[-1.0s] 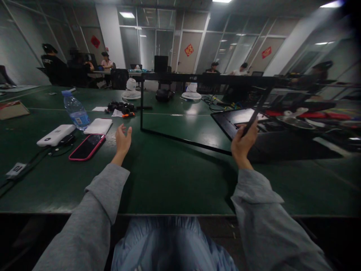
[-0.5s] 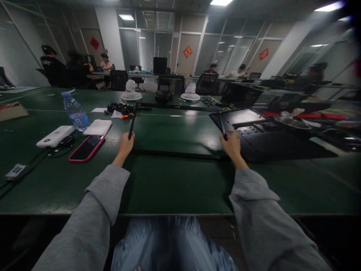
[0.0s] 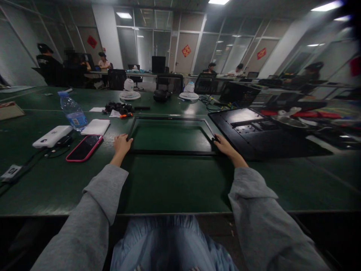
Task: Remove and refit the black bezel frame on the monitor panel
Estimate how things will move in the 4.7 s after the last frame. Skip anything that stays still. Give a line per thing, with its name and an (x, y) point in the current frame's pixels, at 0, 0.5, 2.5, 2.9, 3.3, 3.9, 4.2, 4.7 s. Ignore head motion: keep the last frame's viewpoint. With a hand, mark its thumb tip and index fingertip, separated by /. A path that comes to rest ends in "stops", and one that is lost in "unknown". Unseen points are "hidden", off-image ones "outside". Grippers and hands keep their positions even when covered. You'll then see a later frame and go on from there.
black rectangular bezel frame: (172, 134) (172, 135) (180, 109) (173, 96) (179, 99) (181, 123) (180, 122) (181, 127)
black monitor back panel: (261, 132) (261, 132) hidden (236, 127) (188, 128) (180, 129) stops
left hand: (134, 138)/(131, 138) (134, 138)/(132, 138) (145, 134)/(142, 135) (140, 129)/(138, 131) (141, 130)/(137, 130) (150, 140)/(146, 137) (150, 143)/(147, 140) (151, 145)/(149, 143)

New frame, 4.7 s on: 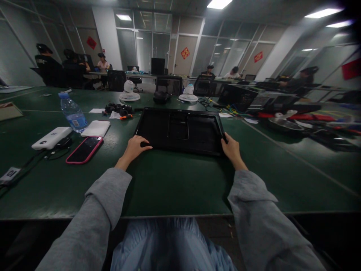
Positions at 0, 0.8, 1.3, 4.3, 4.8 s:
black rectangular bezel frame: (180, 129) (175, 131) (175, 132) hidden (201, 111)
black monitor back panel: (180, 132) (175, 133) (175, 133) (260, 136) (260, 136)
left hand: (152, 147)/(149, 145) (138, 135)/(135, 134) (132, 138)/(129, 136) (125, 135)/(122, 134) (127, 130)/(122, 127)

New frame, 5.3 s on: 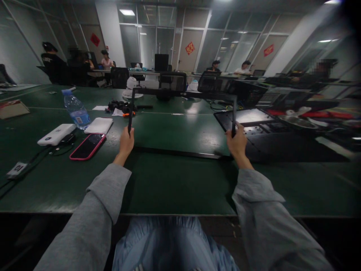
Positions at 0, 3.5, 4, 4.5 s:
black rectangular bezel frame: (182, 123) (187, 114) (183, 118) (183, 123)
black monitor back panel: (269, 134) hidden (183, 127) (183, 130)
left hand: (132, 129)/(133, 127) (146, 137)/(141, 138) (148, 140)/(142, 138) (152, 144)/(147, 141)

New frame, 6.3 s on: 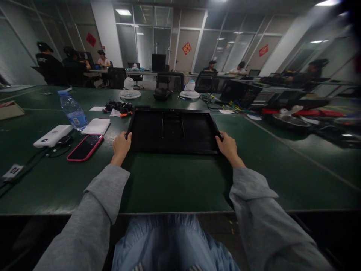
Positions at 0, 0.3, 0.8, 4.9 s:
black monitor back panel: (174, 130) (174, 130) (174, 130) (269, 134)
left hand: (131, 133)/(128, 134) (130, 135)/(129, 134) (130, 135)/(129, 134) (124, 132)/(122, 129)

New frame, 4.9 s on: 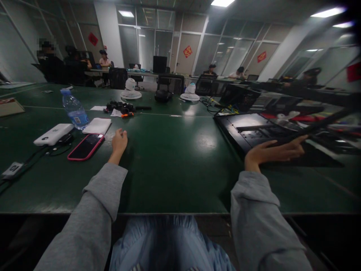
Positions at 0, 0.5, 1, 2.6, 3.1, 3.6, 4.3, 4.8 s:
black rectangular bezel frame: hidden (214, 106) (180, 121) (174, 136) (178, 125) (184, 118) (182, 129) (179, 129)
black monitor back panel: (268, 138) (268, 138) (268, 138) (268, 138) hidden hidden (179, 133) (178, 133)
left hand: (125, 132)/(123, 129) (129, 129)/(126, 126) (130, 128)/(130, 126) (148, 150)/(144, 147) (146, 143)/(142, 142) (146, 141)/(143, 138) (148, 146)/(144, 142) (149, 148)/(145, 145)

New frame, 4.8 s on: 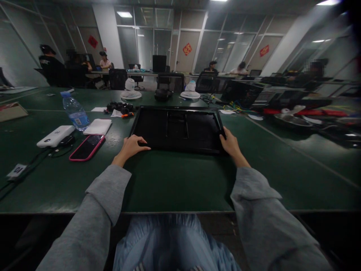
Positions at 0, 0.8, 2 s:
left hand: (149, 148)/(146, 144) (135, 134)/(133, 130) (125, 133)/(124, 130)
right hand: (220, 135)/(222, 126) (218, 138)/(220, 129) (212, 135)/(213, 126)

